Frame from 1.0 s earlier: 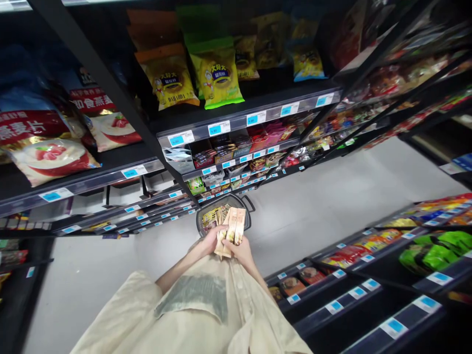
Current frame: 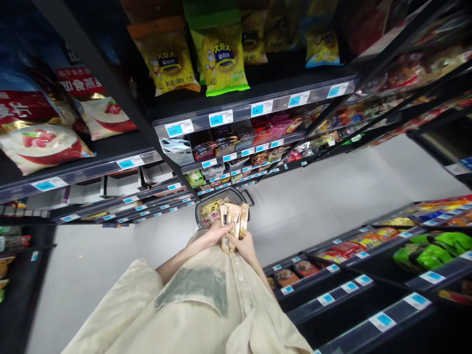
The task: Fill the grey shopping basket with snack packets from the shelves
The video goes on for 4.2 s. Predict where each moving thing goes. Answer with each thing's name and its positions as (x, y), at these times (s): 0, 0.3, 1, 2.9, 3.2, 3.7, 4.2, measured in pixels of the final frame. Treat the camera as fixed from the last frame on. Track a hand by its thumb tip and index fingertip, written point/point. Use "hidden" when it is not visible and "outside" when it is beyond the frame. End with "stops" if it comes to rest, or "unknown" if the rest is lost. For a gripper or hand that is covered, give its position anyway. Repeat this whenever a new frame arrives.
bunch of slim beige snack packets: (233, 225) (234, 225) (234, 228) (204, 236) (178, 236) (115, 263) (102, 269)
left hand: (236, 225)/(234, 221) (230, 221)/(233, 220) (229, 224)/(225, 224) (198, 227)/(203, 228) (173, 228)/(179, 228) (106, 254)/(119, 246) (83, 265)/(98, 259)
right hand: (226, 235)/(230, 229) (229, 232)/(232, 227) (229, 233)/(232, 230) (209, 237)/(210, 236) (181, 239)/(185, 234) (112, 262)/(122, 261) (105, 257)/(118, 256)

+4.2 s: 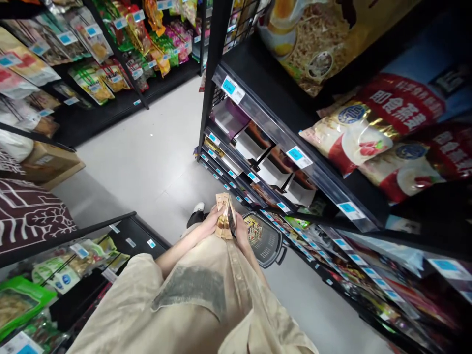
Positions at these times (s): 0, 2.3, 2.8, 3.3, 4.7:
bunch of slim beige snack packets: (225, 217) (236, 165) (238, 167) (232, 163) hidden
left hand: (227, 206)/(227, 205) (237, 167)/(239, 167) (237, 163)/(239, 164) (232, 171)/(234, 170) (247, 226)/(246, 224)

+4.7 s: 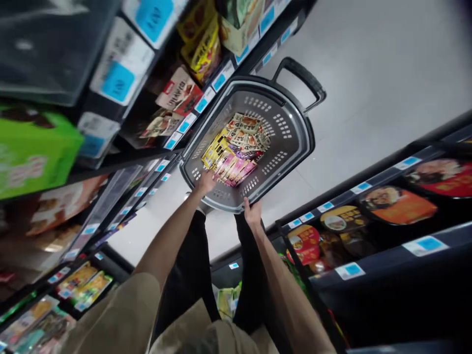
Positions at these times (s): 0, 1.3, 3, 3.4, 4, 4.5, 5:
bunch of slim pink snack packets: (235, 169) (247, 166) (246, 167) (234, 167) (243, 327) (177, 230) (162, 221)
left hand: (215, 179)/(215, 176) (236, 176)/(237, 170) (238, 178)/(237, 176) (231, 182)/(230, 179) (164, 212)/(186, 204) (166, 223)/(187, 215) (175, 208)/(176, 209)
right hand: (246, 198)/(256, 195) (242, 195)/(247, 193) (241, 194)/(247, 190) unknown

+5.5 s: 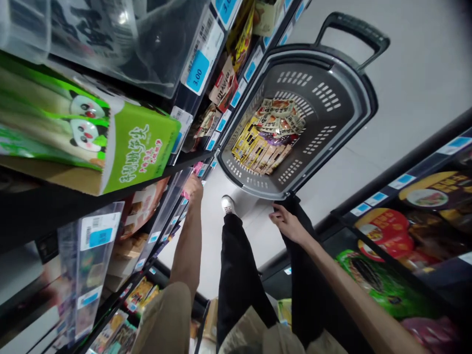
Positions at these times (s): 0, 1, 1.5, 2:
right hand: (270, 215)/(268, 207) (259, 217)/(256, 213) (251, 216)/(247, 213) (266, 203)/(262, 191)

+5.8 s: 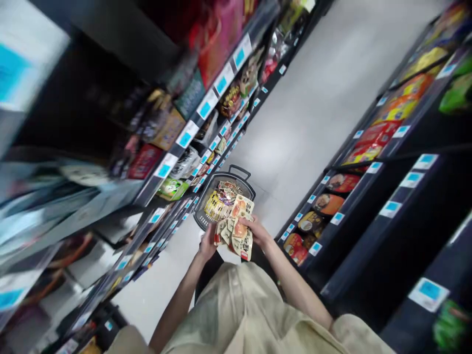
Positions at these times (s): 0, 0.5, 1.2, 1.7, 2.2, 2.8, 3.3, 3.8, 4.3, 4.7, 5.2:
bunch of cream snack packets with black lettering: (237, 227) (251, 278) (230, 315) (245, 317) (252, 335) (267, 348) outside outside outside outside outside
left hand: (210, 228)/(225, 223) (216, 289)/(225, 274) (183, 345)/(201, 326) (191, 345)/(201, 329) outside/(192, 328) outside outside outside outside outside outside/(248, 337)
right hand: (239, 223)/(237, 219) (256, 274)/(255, 260) (213, 351)/(224, 314) outside/(251, 319) outside/(266, 344) outside outside outside outside outside outside/(259, 344)

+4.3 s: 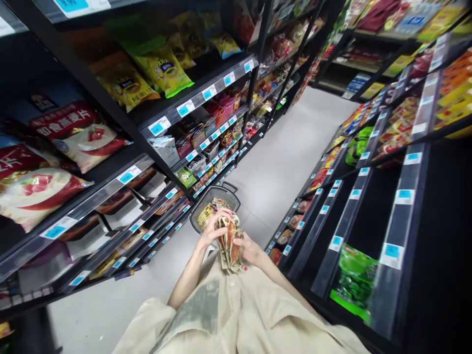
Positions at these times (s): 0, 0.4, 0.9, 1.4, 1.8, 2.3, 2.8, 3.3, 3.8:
bunch of cream snack packets with black lettering: (230, 243) (232, 247) (236, 234) (229, 236) (227, 248) (230, 252) (234, 245) (244, 266) (233, 250)
left hand: (228, 231)/(232, 222) (227, 224)/(234, 221) (239, 241)/(226, 214) unknown
right hand: (232, 240)/(230, 231) (226, 234)/(224, 226) (228, 223)/(231, 217) (223, 240)/(228, 225) (243, 237)/(230, 230) (227, 256)/(224, 244) (231, 252)/(230, 232) (247, 278)/(233, 255) (232, 260)/(227, 238)

